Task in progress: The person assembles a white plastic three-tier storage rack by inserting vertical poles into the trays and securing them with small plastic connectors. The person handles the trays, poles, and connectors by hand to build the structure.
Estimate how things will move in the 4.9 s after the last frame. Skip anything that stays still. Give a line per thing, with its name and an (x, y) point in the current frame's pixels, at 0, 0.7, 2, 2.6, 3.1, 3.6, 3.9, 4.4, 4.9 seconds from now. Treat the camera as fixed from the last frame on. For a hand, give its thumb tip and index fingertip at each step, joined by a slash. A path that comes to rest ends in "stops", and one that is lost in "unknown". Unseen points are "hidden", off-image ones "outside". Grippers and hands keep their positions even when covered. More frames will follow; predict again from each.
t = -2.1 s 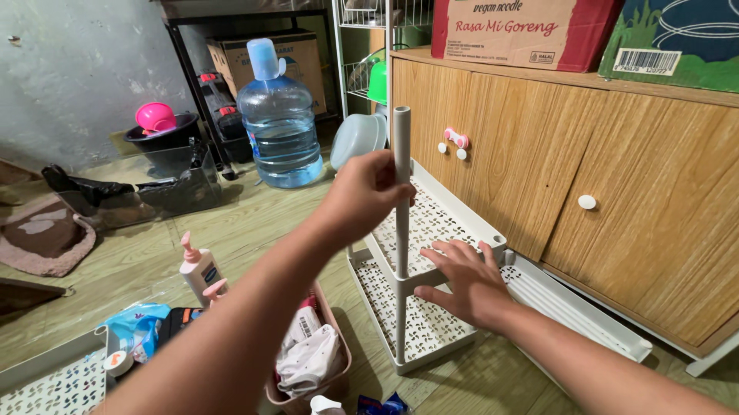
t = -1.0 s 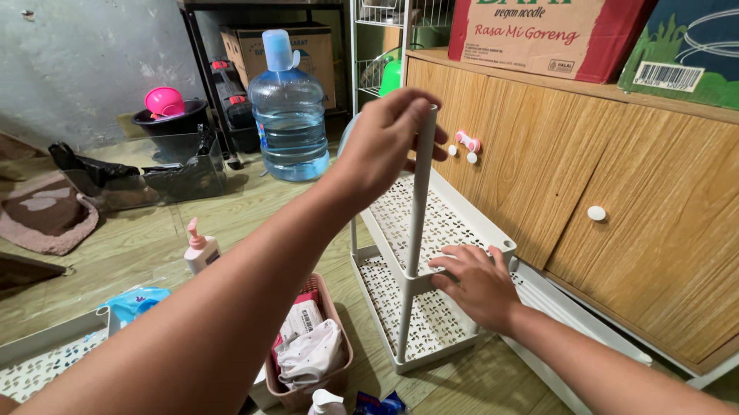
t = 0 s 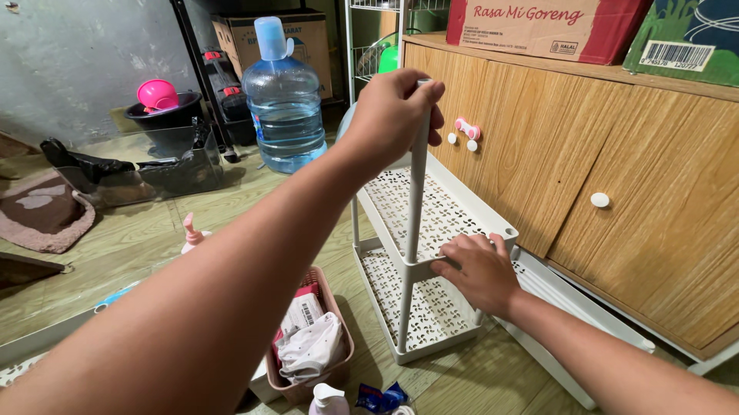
white plastic pole: (417, 175) (415, 178) (415, 182) (417, 181) (413, 170) (427, 164) stops
left hand: (441, 83)/(443, 96) (437, 85)/(432, 103) (425, 101)/(432, 114) (404, 131)/(402, 157) (356, 259)/(388, 229) (351, 276)/(386, 231) (349, 282)/(383, 234) (350, 285)/(385, 233) (351, 289)/(380, 232)
right hand: (436, 266)/(442, 262) (435, 270)/(442, 264) (433, 269)/(439, 263) (438, 279)/(444, 257) (396, 276)/(403, 268) (414, 256)/(424, 251) (411, 253)/(415, 250) (411, 244)/(414, 241) (409, 244)/(411, 239)

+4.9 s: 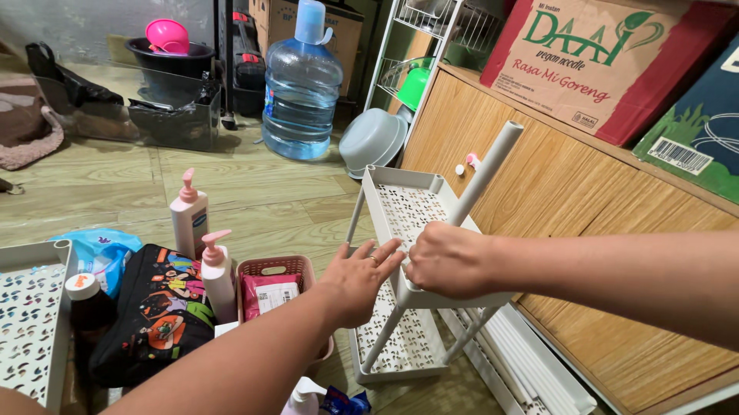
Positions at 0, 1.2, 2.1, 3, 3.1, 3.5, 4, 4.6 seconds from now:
white plastic pole: (469, 198) (453, 205) (451, 204) (456, 204) (457, 205) (467, 197) (464, 206) (461, 201)
left hand: (360, 299)/(401, 250) (413, 314)/(396, 251) stops
right hand: (433, 271)/(437, 267) (424, 197)/(435, 223) (419, 217)/(413, 237) (414, 235)/(414, 254) (415, 235)/(414, 257) (416, 241)/(417, 259) (421, 238)/(416, 251) (414, 247)/(438, 263)

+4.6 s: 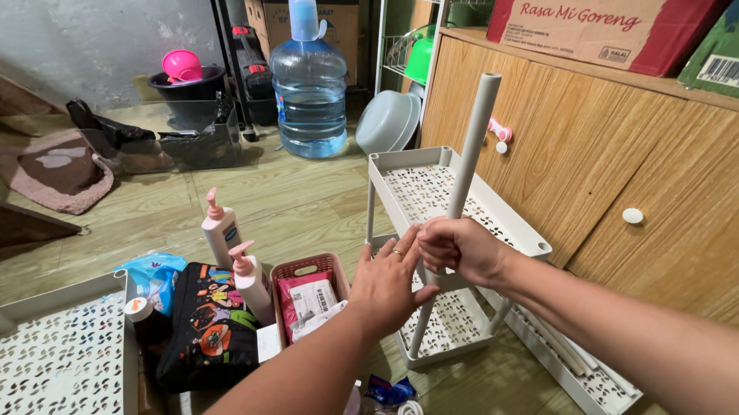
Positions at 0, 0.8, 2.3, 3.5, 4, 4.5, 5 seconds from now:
white plastic pole: (465, 173) (466, 172) (471, 169) (486, 170) (484, 170) stops
left hand: (436, 293)/(419, 235) (437, 291)/(420, 236) (438, 294)/(419, 240) (451, 298)/(425, 235) (449, 297)/(424, 237) (450, 296)/(423, 237) (442, 291)/(420, 235)
right hand: (424, 229)/(451, 242) (425, 228)/(452, 241) (426, 216)/(448, 239) (436, 225)/(461, 244) (439, 223)/(444, 241) (438, 222)/(464, 237) (467, 212)/(464, 213)

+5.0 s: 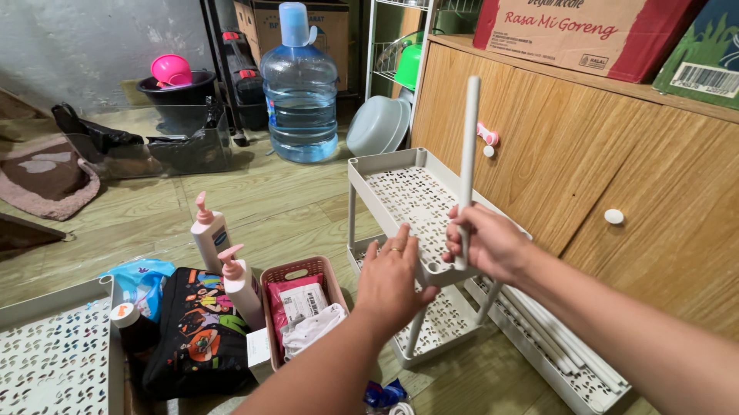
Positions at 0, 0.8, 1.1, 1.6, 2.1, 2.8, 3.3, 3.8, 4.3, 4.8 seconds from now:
white plastic pole: (466, 173) (553, 231) (549, 288) (532, 317) (520, 318) hidden hidden hidden hidden hidden
white two-tier plastic rack: (430, 246) (430, 246) (430, 246) (430, 246) (430, 246) (429, 240) (431, 254) (434, 266) (430, 261) (423, 257)
left hand: (433, 295)/(410, 239) (451, 274)/(426, 214) (477, 244)/(444, 208) (474, 245)/(440, 214) (474, 245)/(438, 218) (465, 268)/(446, 245) (450, 253)/(447, 246) (470, 223)/(469, 188) (463, 207)/(460, 168) (439, 206)/(427, 168)
right hand: (456, 216)/(453, 217) (558, 264)/(553, 262) (568, 319)/(567, 308) (564, 347)/(557, 339) (558, 359)/(534, 347) (488, 299)/(483, 289) (496, 265)/(485, 262) (500, 218)/(483, 225) (483, 201)/(468, 214) (467, 194)/(448, 208)

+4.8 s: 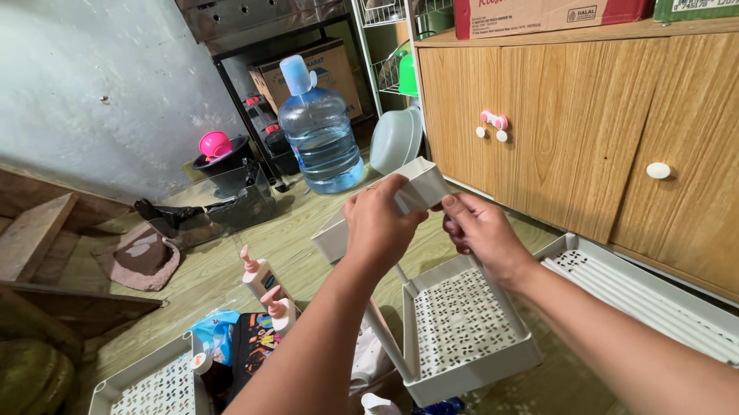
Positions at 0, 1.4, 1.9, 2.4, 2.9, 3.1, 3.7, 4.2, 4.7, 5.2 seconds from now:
white two-tier plastic rack: (430, 267) (454, 263) (458, 261) (455, 258) (456, 254) (461, 253) (474, 249) (470, 254) (458, 266) (453, 265)
left hand: (424, 216)/(406, 184) (413, 267)/(417, 242) (450, 274)/(453, 263) (464, 277)/(462, 272) (456, 234)/(458, 219) (460, 218)/(456, 200) (446, 193)/(436, 176) (447, 212)/(442, 190) (435, 238)/(438, 217) (397, 257)/(408, 245)
right hand: (449, 199)/(438, 215) (516, 233)/(514, 233) (498, 259)/(499, 266) (468, 303)/(456, 296) (466, 247)/(453, 253) (471, 231)/(457, 243) (460, 210)/(442, 226) (451, 234)/(445, 250) (495, 266)/(492, 272) (529, 242)/(513, 241)

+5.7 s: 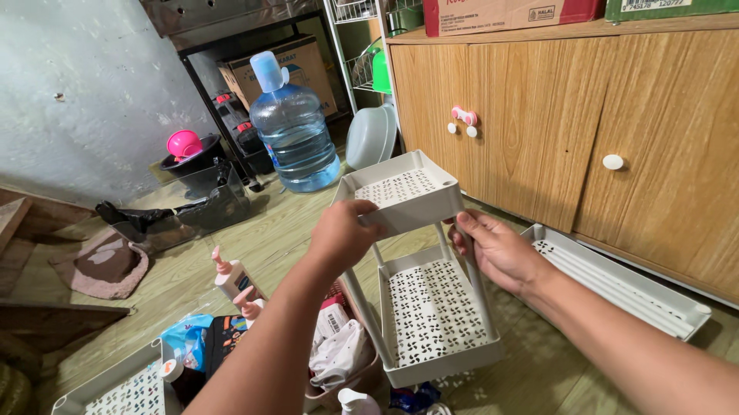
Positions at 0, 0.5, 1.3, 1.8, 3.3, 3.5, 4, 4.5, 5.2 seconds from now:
white two-tier plastic rack: (418, 259) (416, 258) (415, 256) (422, 263) (457, 237) (476, 245) (493, 244) (448, 224) (419, 246)
left hand: (381, 230)/(373, 210) (378, 231)/(368, 212) (396, 258)/(400, 250) (366, 258)/(349, 240) (354, 209)/(378, 197) (359, 209)/(386, 192) (366, 186)/(380, 160) (363, 217)/(370, 186) (356, 260)/(361, 222)
right hand: (463, 215)/(455, 222) (460, 214)/(447, 224) (488, 237)/(478, 242) (479, 233)/(478, 240) (577, 108)/(563, 130) (585, 137)/(570, 153) (586, 121)/(579, 140) (515, 138)/(520, 150) (464, 218)/(462, 221)

